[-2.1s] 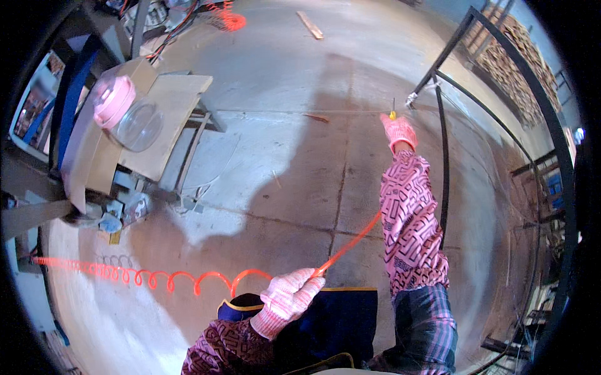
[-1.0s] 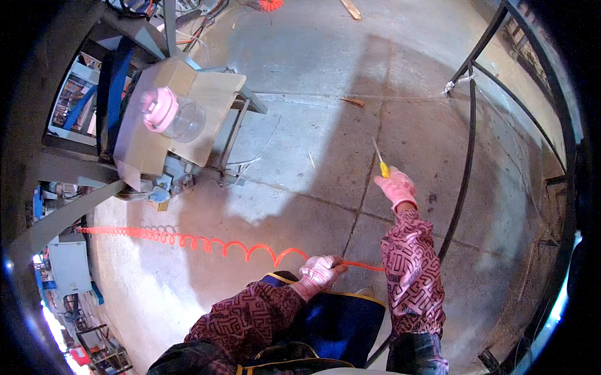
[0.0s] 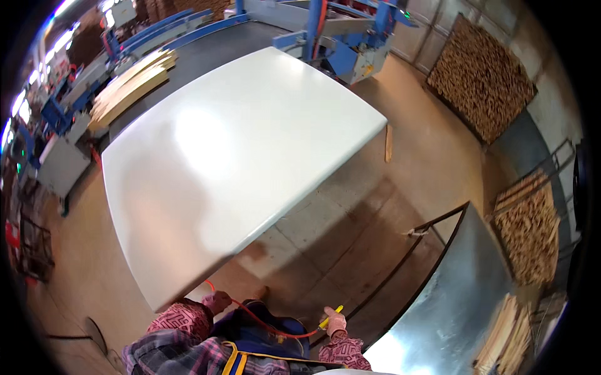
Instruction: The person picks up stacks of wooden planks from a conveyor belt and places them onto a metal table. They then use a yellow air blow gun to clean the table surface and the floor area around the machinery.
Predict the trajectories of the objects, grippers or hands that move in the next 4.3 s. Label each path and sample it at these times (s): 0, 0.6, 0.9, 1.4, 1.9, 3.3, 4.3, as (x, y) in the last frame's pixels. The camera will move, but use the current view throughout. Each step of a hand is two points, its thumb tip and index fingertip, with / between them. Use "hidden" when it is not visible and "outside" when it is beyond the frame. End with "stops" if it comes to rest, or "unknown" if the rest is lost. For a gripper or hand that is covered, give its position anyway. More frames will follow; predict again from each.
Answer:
yellow air blow gun with long straight nozzle: (332, 316) (370, 265) (378, 250) (361, 235) (319, 192) (269, 178) (279, 152)
left hand: (228, 302)/(227, 300) (250, 275)/(248, 274) (262, 276)/(258, 273) (237, 283)/(236, 286) (236, 294)/(236, 293) (276, 235)/(273, 240) (291, 187)/(288, 189)
right hand: (326, 308)/(324, 313) (366, 252)/(366, 260) (375, 238)/(376, 246) (354, 228)/(353, 236) (310, 201)/(311, 201) (272, 180)/(273, 181) (280, 156)/(282, 155)

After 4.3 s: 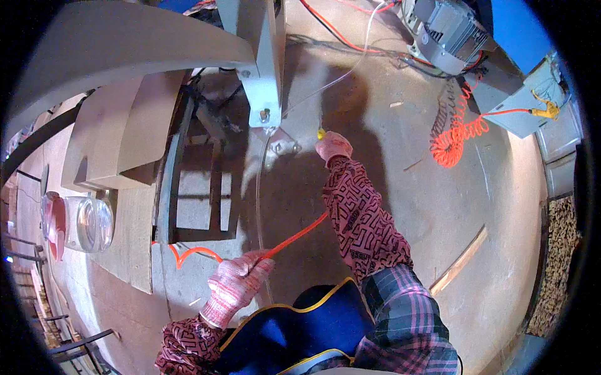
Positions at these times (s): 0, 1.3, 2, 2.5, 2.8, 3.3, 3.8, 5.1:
yellow air blow gun with long straight nozzle: (321, 135) (385, 134) (430, 174) (441, 168) (400, 115) (396, 102) (401, 78) (331, 51)
left hand: (269, 265)/(265, 257) (307, 246)/(304, 237) (313, 255)/(309, 250) (329, 243)/(324, 241) (325, 241)/(322, 241) (325, 231)/(323, 230) (321, 226)/(322, 224) (313, 223)/(316, 223)
right hand: (320, 143)/(325, 141) (384, 140)/(389, 142) (422, 178)/(424, 182) (436, 170)/(436, 176) (398, 121)/(403, 123) (392, 107)/(398, 109) (390, 79)/(396, 88) (320, 57)/(331, 60)

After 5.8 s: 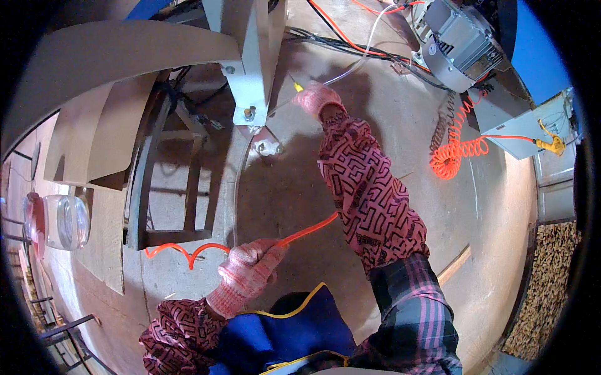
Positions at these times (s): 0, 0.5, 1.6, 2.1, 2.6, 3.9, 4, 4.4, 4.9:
yellow air blow gun with long straight nozzle: (299, 88) (325, 61) (369, 57) (426, 140) (452, 143) (454, 229) (445, 212) (297, 161) (298, 102)
left hand: (281, 250)/(283, 249) (255, 251)/(258, 248) (263, 253)/(266, 247) (298, 250)/(295, 244) (312, 245)/(310, 239) (308, 269)/(304, 262) (299, 260)/(294, 254) (235, 281)/(233, 283) (237, 266)/(237, 269)
right hand: (295, 98)/(305, 95) (318, 68)/(327, 71) (357, 56)/(365, 70) (419, 131)/(418, 146) (444, 137)/(442, 151) (448, 220)/(440, 230) (434, 205)/(430, 213) (291, 169)/(305, 163) (285, 112)/(301, 111)

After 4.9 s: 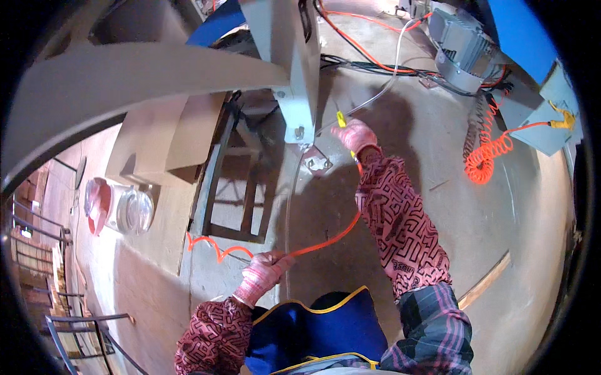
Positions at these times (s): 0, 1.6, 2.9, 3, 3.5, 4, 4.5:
yellow air blow gun with long straight nozzle: (341, 120) (229, 339) (384, 319) (365, 319) (463, 319) (513, 261) (456, 293)
left hand: (292, 258)/(291, 263) outside (365, 374)/(339, 370) (343, 353)/(326, 363) (481, 295)/(455, 319) (516, 236)/(496, 256) (469, 285)/(434, 305)
right hand: (332, 129)/(344, 128) (534, 268)/(515, 239) unknown

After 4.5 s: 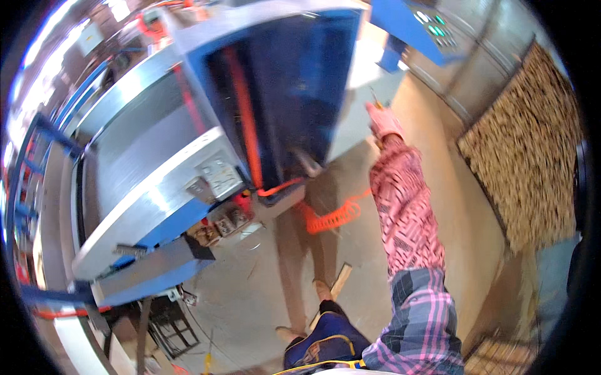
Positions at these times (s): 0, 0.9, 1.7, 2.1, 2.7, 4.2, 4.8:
yellow air blow gun with long straight nozzle: (208, 362) (214, 328) (221, 318) (225, 315) (227, 321) stops
yellow air blow gun with short bent nozzle: (379, 111) (330, 244) (321, 216) (287, 209) (227, 231) (234, 226) (279, 220)
left hand: (207, 361)/(203, 365) (220, 336)/(217, 340) (229, 323)/(227, 327) (231, 322)/(229, 326) (232, 326)/(229, 328) (232, 330)/(228, 330) (230, 326)/(228, 328)
right hand: (365, 105)/(372, 118) (333, 231)/(334, 235) (320, 201)/(325, 196) (286, 190)/(292, 185) (223, 227)/(232, 217) (232, 216)/(241, 210) (285, 207)/(290, 204)

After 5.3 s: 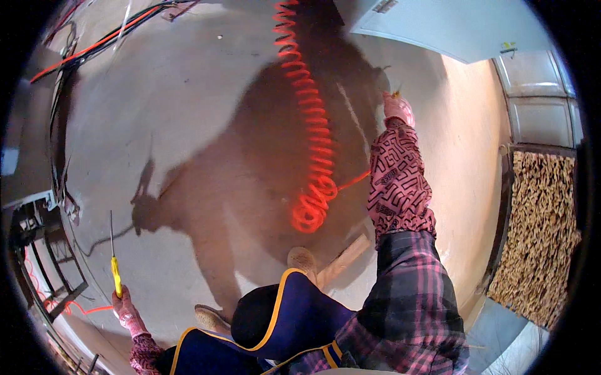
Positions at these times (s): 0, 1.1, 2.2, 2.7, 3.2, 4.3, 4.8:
yellow air blow gun with long straight nozzle: (116, 274) (123, 267) (135, 276) (139, 373) outside hidden outside
yellow air blow gun with short bent nozzle: (395, 97) (201, 93) hidden hidden hidden hidden hidden
left hand: (122, 286)/(122, 289) (131, 281)/(128, 283) (140, 298)/(137, 299) outside outside unknown
right hand: (386, 91)/(395, 101) (230, 87)/(249, 80) unknown

